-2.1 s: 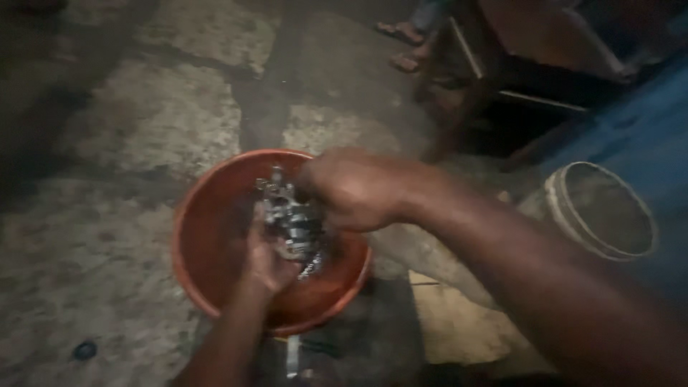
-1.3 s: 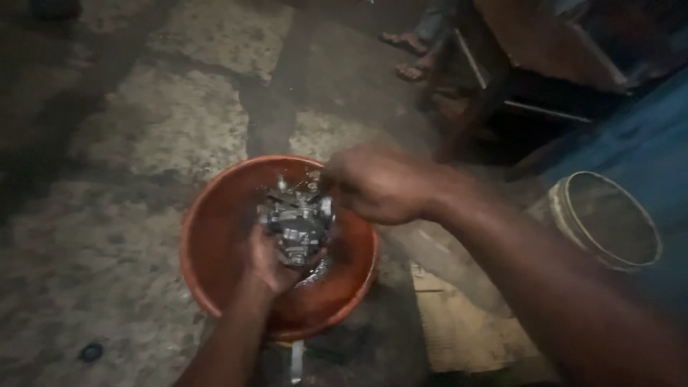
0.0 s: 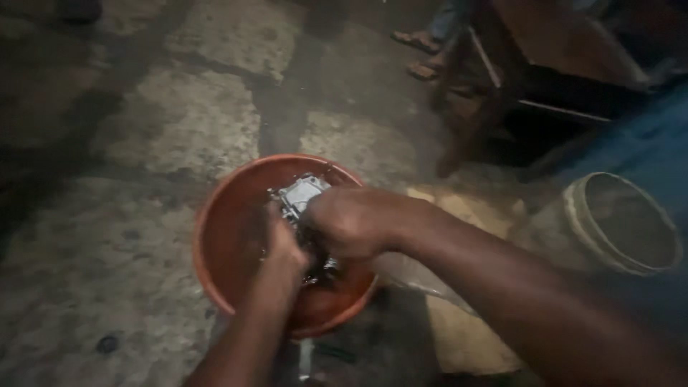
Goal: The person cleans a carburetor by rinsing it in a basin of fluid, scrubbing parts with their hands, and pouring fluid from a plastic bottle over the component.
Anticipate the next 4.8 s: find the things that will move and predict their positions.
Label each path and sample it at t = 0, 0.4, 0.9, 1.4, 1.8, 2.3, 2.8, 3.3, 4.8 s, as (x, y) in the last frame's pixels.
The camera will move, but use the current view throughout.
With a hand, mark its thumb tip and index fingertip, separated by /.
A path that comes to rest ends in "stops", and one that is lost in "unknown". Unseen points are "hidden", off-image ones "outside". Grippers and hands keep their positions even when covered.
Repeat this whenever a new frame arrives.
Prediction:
metal carburetor: (302, 210) (299, 213) (307, 213) (303, 213) (303, 218) (314, 214) (300, 190) (306, 192) (297, 221)
clear plastic bottle: (414, 276) (412, 262) (426, 264) (418, 260) (418, 264) (436, 258) (431, 233) (406, 251) (422, 252)
left hand: (269, 202)/(299, 197) (281, 206)/(302, 200) (287, 203)/(310, 200) (288, 207)/(310, 203) (298, 210)/(316, 209) (321, 221)/(287, 177) (277, 193)/(280, 183) (264, 179)/(288, 171) (267, 189)/(292, 191)
right hand: (322, 238)/(313, 226) (331, 229)/(320, 218) (338, 220)/(322, 213) (326, 226)/(321, 221) (314, 220)/(306, 212) (349, 210)/(323, 198) (422, 171)/(419, 144) (420, 238)/(421, 225) (299, 275)/(320, 202)

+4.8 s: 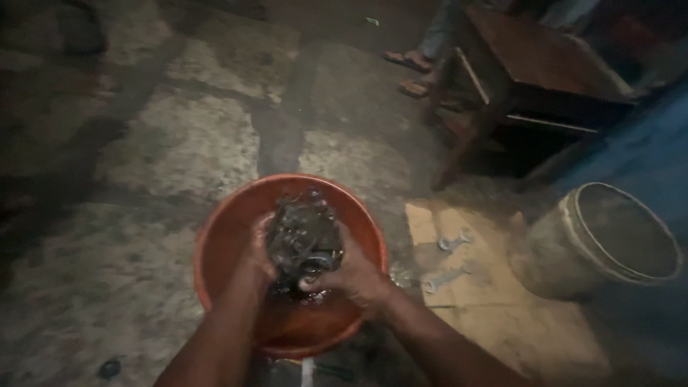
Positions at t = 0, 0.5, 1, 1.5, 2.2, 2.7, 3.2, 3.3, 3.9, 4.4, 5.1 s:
metal carburetor: (304, 239) (318, 233) (302, 237) (303, 235) (303, 229) (306, 226) (309, 237) (305, 239) (317, 246) (317, 258) (315, 258)
left hand: (276, 209)/(299, 210) (287, 185)/(304, 181) (293, 194)/(296, 189) (289, 195)/(295, 202) (290, 188)/(298, 189) (294, 184)/(308, 190) (294, 195)/(306, 206) (293, 199)/(296, 199) (280, 201)/(303, 217) (286, 214)/(314, 230) (283, 211)/(312, 234)
right hand: (306, 290)/(326, 220) (304, 269)/(345, 201) (294, 278)/(337, 198) (292, 276)/(337, 198) (293, 272)/(341, 190) (300, 264)/(339, 189) (307, 276)/(343, 199) (323, 254)/(346, 220) (324, 256)/(345, 231) (320, 257)/(342, 234) (322, 258)/(343, 238)

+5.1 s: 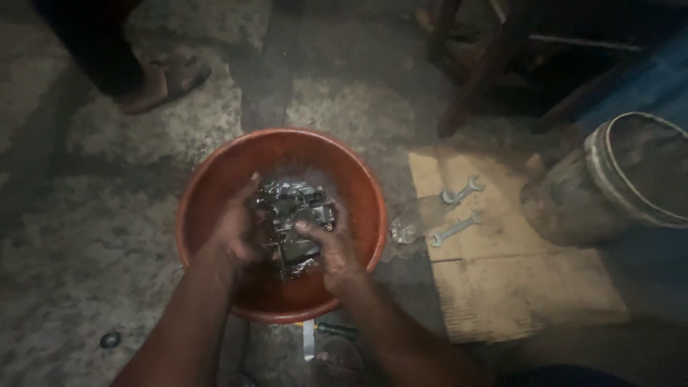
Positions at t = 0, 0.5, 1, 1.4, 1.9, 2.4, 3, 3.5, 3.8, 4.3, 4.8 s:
metal carburetor: (296, 224) (298, 229) (296, 225) (298, 223) (295, 232) (307, 228) (301, 231) (303, 229) (300, 231) (304, 222) (286, 210)
left hand: (252, 174)/(291, 198) (264, 191)/(294, 202) (254, 184)/(282, 196) (240, 180)/(279, 194) (259, 186)/(287, 198) (276, 194)/(295, 200) (259, 187)/(289, 197) (270, 198)/(288, 205) (270, 192)/(288, 201) (284, 185)/(289, 201) (266, 175)/(286, 185)
right hand: (301, 224)/(328, 199) (302, 226)/(322, 204) (297, 222)/(325, 198) (297, 220)/(324, 196) (294, 230)/(323, 203) (305, 220)/(328, 205) (301, 229)/(334, 210) (305, 221)/(318, 212) (301, 225)/(325, 208) (302, 212)/(321, 201) (316, 197)/(325, 188)

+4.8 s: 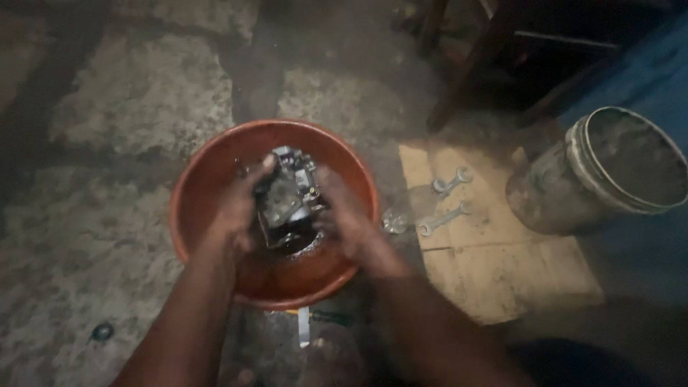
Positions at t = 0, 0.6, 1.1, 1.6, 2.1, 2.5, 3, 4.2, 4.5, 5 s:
flat metal scraper strip: (304, 327) (304, 327) (310, 329) (353, 298) (394, 268) (302, 189) (309, 189) (309, 176) (308, 186) (304, 199)
left hand: (271, 161)/(289, 172) (277, 170)/(277, 169) (233, 155)/(263, 164) (248, 156)/(274, 162) (246, 152)/(276, 160) (273, 154)/(291, 165) (270, 156)/(295, 166) stops
right hand: (318, 185)/(324, 176) (330, 220)/(338, 217) (306, 326)/(311, 307) (312, 298)/(321, 287) (381, 273)/(386, 265) (305, 199)/(305, 183) (306, 199)/(306, 185) (307, 194)/(300, 177) (303, 193)/(295, 172) (309, 200)/(306, 187)

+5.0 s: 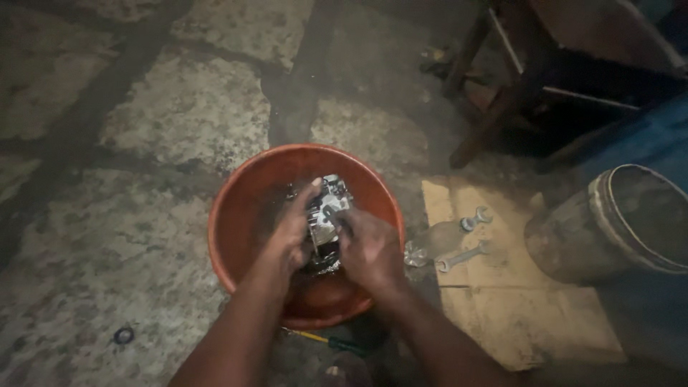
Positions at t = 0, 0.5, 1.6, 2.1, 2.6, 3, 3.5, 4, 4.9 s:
metal carburetor: (328, 218) (330, 205) (317, 204) (313, 203) (315, 205) (306, 188) (318, 201) (306, 196) (318, 201)
flat metal scraper strip: (335, 220) (317, 224) (330, 220) (328, 214) (326, 221) (313, 194) (324, 215) stops
left hand: (317, 181)/(335, 194) (313, 177)/(324, 182) (297, 182)/(311, 181) (304, 188)/(308, 188) (298, 184)/(306, 181) (298, 187)/(306, 190) (298, 186)/(305, 182) (290, 182)/(303, 180) (287, 180)/(300, 175)
right hand: (348, 222)/(345, 210) (338, 231)/(329, 213) (338, 229)/(341, 211) (327, 224)/(332, 211) (324, 221)/(327, 212) (317, 216)/(319, 202) (320, 223)/(320, 207) stops

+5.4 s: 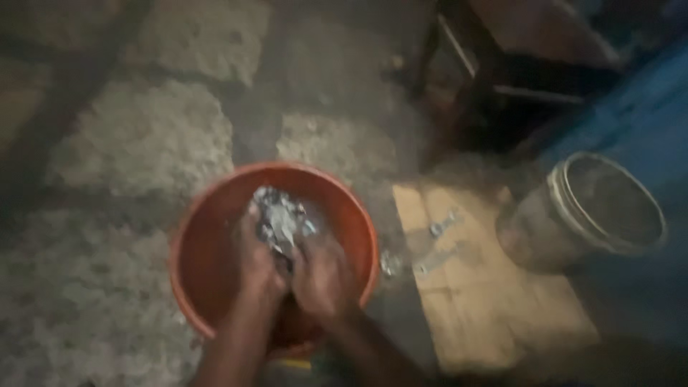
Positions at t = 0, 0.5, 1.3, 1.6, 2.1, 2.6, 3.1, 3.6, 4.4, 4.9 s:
metal carburetor: (279, 219) (273, 216) (284, 221) (291, 222) (293, 220) (288, 220) (291, 222) (294, 226) (292, 228) (296, 240)
flat metal scraper strip: (289, 234) (287, 236) (301, 244) (315, 249) (294, 245) (300, 235) (304, 232) (315, 237) (303, 232) (305, 232)
left hand: (257, 206)/(278, 201) (252, 217)/(274, 207) (254, 212)/(271, 204) (255, 206)/(279, 201) (259, 207)/(285, 202) (254, 206)/(285, 203) (254, 209)/(283, 205) (259, 205)/(285, 201) (275, 209)/(285, 207) (279, 206)/(297, 208)
right hand: (300, 249)/(302, 234) (303, 253)/(306, 241) (307, 258)/(307, 242) (318, 264)/(316, 244) (310, 266)/(298, 246) (319, 249)/(308, 229) (325, 255)/(308, 236) (322, 249)/(316, 231) (306, 243)/(306, 226) (311, 241)/(311, 224)

